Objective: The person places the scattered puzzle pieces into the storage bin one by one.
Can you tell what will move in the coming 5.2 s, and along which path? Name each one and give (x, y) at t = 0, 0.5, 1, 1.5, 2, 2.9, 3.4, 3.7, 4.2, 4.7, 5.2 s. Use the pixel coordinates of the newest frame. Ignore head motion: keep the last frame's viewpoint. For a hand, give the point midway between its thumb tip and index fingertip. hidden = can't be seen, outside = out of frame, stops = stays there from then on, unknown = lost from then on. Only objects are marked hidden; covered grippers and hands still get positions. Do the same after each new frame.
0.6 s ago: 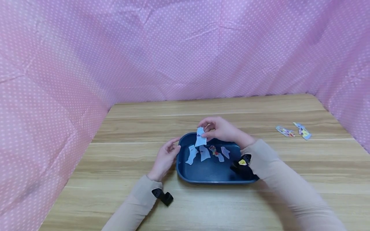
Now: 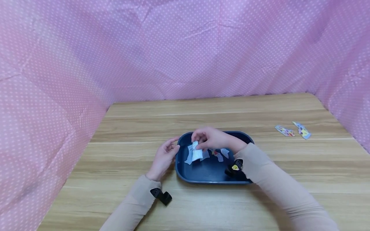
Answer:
pale blue-white paper puzzle piece: (197, 151) (196, 164) (195, 168) (195, 170) stops
right hand: (193, 147) (193, 160) (192, 164) (191, 167) (192, 169) (188, 157) (190, 143) (197, 133) (217, 125) (240, 123) (261, 125)

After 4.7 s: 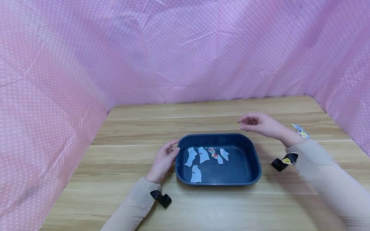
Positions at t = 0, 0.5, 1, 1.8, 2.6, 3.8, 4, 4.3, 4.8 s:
yellow and purple paper puzzle piece: (301, 131) (301, 131) (301, 131) (301, 131) (301, 131) (299, 132) (300, 132) (302, 131) (291, 131)
right hand: (240, 125) (260, 127) (272, 129) (290, 128) (300, 129) (303, 128) (303, 127) (304, 125) unknown

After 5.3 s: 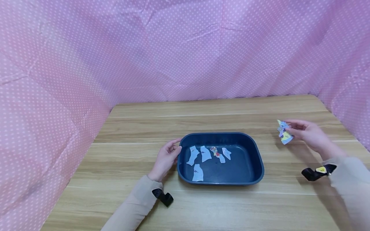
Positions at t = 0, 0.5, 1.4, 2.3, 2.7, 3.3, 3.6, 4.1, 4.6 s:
yellow and purple paper puzzle piece: (284, 132) (272, 132) (250, 128) (228, 130) (221, 142) (214, 148) (213, 149) (210, 157) (212, 164)
right hand: (286, 127) (274, 127) (250, 121) (225, 123) (215, 137) (208, 143) (207, 144) (204, 154) (205, 162)

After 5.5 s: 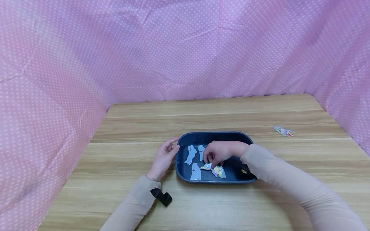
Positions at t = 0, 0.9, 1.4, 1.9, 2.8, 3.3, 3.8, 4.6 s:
right hand: (208, 168) (208, 169) (204, 162) (203, 155) (216, 135) (230, 135) (245, 137) (262, 140)

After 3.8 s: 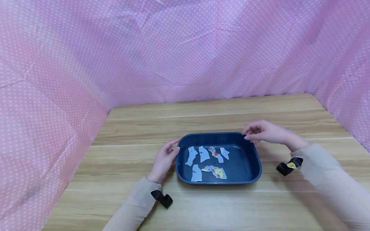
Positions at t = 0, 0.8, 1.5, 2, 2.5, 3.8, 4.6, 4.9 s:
right hand: (245, 137) (262, 140) (278, 128) (286, 127) (286, 128) (282, 130) stops

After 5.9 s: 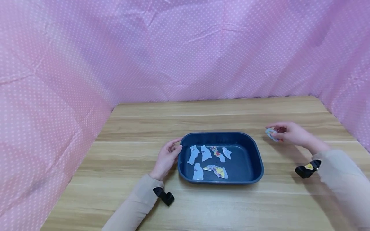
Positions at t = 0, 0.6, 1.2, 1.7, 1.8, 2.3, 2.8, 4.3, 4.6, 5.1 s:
multicolored paper puzzle piece with red spots: (273, 135) (265, 135) (253, 131) (241, 133) (239, 133) (226, 130) (219, 131) (229, 161) (233, 164) (235, 165)
right hand: (270, 132) (261, 131) (248, 128) (235, 130) (233, 130) (219, 127) (212, 128) (221, 162) (227, 165) (229, 165)

